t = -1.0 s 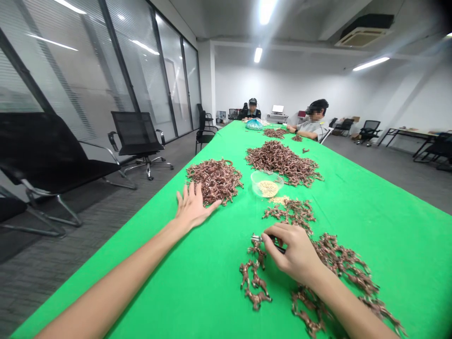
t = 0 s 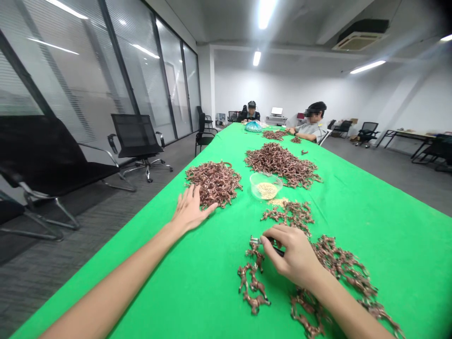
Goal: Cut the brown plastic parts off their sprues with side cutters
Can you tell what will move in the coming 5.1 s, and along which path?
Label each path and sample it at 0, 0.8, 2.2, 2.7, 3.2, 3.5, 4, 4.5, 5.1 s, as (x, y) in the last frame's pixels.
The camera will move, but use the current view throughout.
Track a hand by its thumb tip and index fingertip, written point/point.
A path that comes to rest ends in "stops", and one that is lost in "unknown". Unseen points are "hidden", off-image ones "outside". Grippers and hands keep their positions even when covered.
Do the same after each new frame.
black-handled side cutters: (266, 244) (265, 244) (268, 242) (272, 236) (276, 229) (275, 231) (268, 237) stops
brown plastic animal figure: (254, 250) (254, 250) (254, 250) (254, 250) (256, 245) (250, 236) stops
left hand: (215, 204)/(200, 185) (212, 204)/(198, 187) (236, 232)/(237, 209) (242, 261)/(247, 254) (254, 255)/(253, 253) (240, 233)/(247, 228) (247, 239)/(248, 237) (249, 235)/(251, 232) (251, 242)/(253, 230)
right hand: (263, 239)/(264, 246) (263, 239)/(263, 245) (265, 238)/(269, 245) (269, 233)/(272, 240) (272, 226)/(277, 237) (271, 227)/(276, 238) (265, 233)/(270, 243) stops

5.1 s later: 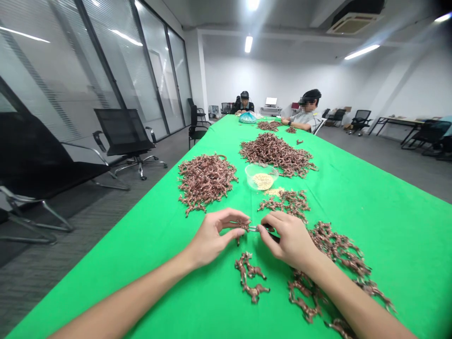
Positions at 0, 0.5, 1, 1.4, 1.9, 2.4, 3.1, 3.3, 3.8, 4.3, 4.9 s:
brown plastic animal figure: (243, 226) (243, 227) (243, 223) (244, 224) (237, 219) (237, 217) (240, 221) (241, 222) (242, 227) (243, 229) (244, 233)
left hand: (247, 233)/(249, 221) (248, 236)/(250, 222) (248, 231)/(247, 220) (249, 236)/(247, 215) (244, 227)/(239, 222) (244, 222)/(239, 218) (247, 230)/(244, 222) (247, 233)/(244, 225) (249, 237)/(248, 220) (251, 237)/(248, 221) (249, 249)/(251, 224)

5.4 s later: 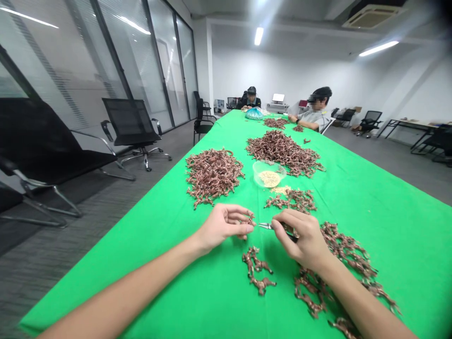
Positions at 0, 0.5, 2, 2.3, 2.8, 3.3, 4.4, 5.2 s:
brown plastic animal figure: (249, 220) (244, 210) (239, 203) (240, 204) (232, 201) (231, 197) (238, 203) (244, 210)
left hand: (255, 232)/(253, 217) (250, 217)/(249, 213) (245, 210)/(246, 205) (246, 211)/(245, 207) (241, 204)/(237, 203) (239, 200)/(238, 201) (243, 208)/(243, 205) (250, 218)/(248, 212)

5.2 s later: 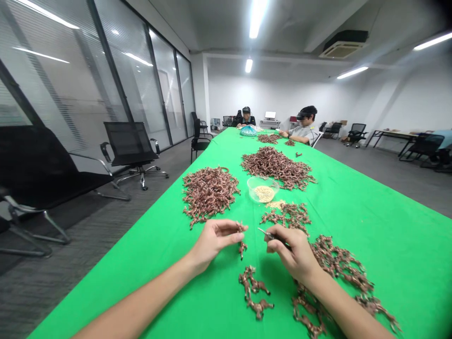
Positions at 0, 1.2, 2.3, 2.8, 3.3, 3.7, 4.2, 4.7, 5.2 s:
black-handled side cutters: (274, 238) (292, 213) (267, 233) (265, 238) (263, 243) (262, 244) (259, 247) (264, 242) (263, 244)
brown plastic animal figure: (239, 228) (231, 226) (233, 222) (241, 229) (243, 234) stops
left hand: (245, 237)/(244, 230) (242, 230)/(239, 229) (241, 230)/(242, 222) (247, 240)/(248, 230) (249, 246)/(251, 234) (250, 246)/(252, 235) (250, 249)/(251, 238) (247, 239)/(252, 240) (249, 243)/(251, 243)
right hand: (268, 241)/(268, 245) (294, 206)/(282, 213) (263, 232)/(263, 237) (263, 240)/(260, 237) (260, 242)/(258, 241) (260, 243)/(259, 244) (257, 243)/(266, 264) (260, 242)/(262, 238) (258, 245)/(261, 242)

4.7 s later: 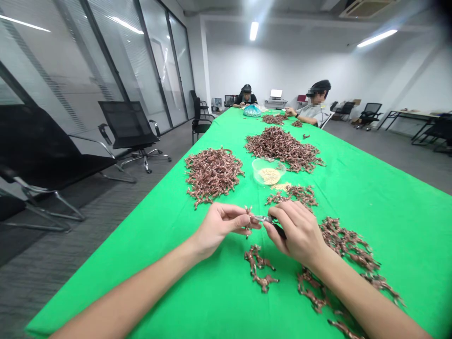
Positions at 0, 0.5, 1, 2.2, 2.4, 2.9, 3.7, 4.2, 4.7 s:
black-handled side cutters: (270, 222) (268, 224) (270, 226) (268, 224) (267, 225) (267, 227) (282, 213) stops
brown plastic animal figure: (249, 215) (248, 216) (249, 217) (232, 200) (229, 199) (230, 202) (225, 156) hidden hidden
brown plastic animal figure: (247, 232) (247, 232) (247, 232) (247, 232) (247, 232) (247, 232) (247, 232) (249, 219) (245, 213)
left hand: (253, 219)/(257, 220) (254, 223)/(256, 223) (256, 235)/(257, 220) (240, 201)/(240, 203) (236, 198)/(235, 201) (241, 203)/(235, 206) (232, 161)/(228, 157) (242, 218)/(253, 213) (249, 219)/(247, 216)
right hand: (266, 223)/(268, 218) (263, 225)/(266, 222) (262, 226)/(264, 230) (260, 223)/(262, 229) (259, 224)/(262, 230) (259, 226)/(263, 233) (274, 211)/(274, 219) (277, 207)/(284, 224) (276, 209)/(283, 225)

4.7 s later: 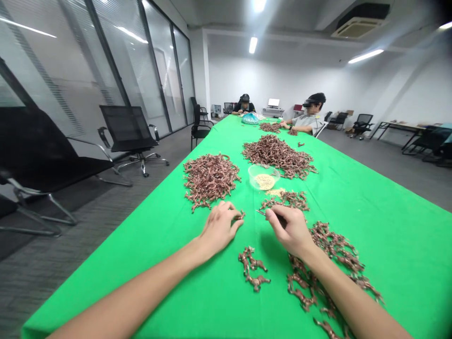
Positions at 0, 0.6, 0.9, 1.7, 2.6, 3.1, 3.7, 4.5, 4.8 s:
black-handled side cutters: (273, 217) (273, 218) (272, 218) (311, 190) (316, 189) (315, 190) (295, 195) (273, 222) (266, 234)
brown plastic animal figure: (240, 216) (244, 207) (246, 210) (248, 210) (279, 135) hidden hidden hidden hidden
brown plastic animal figure: (244, 259) (244, 259) (244, 259) (244, 259) (244, 259) (244, 259) (242, 234) (245, 219) (235, 229)
brown plastic animal figure: (256, 264) (256, 264) (256, 264) (256, 264) (256, 264) (256, 264) (258, 244) (260, 226) (259, 237)
left hand: (244, 223)/(243, 220) (250, 214)/(253, 207) (253, 219)/(253, 215) (258, 208)/(254, 207) (286, 141)/(277, 137) (264, 226)/(259, 217) (245, 241)/(239, 236) (246, 234)/(246, 221) (242, 232)/(237, 225)
right hand: (268, 212)/(276, 228) (267, 213)/(273, 226) (267, 214)/(274, 228) (316, 184)/(304, 197) (321, 181)/(307, 193) (319, 181)/(305, 193) (299, 188)/(289, 200) (266, 218)/(269, 224) (261, 232)/(272, 242)

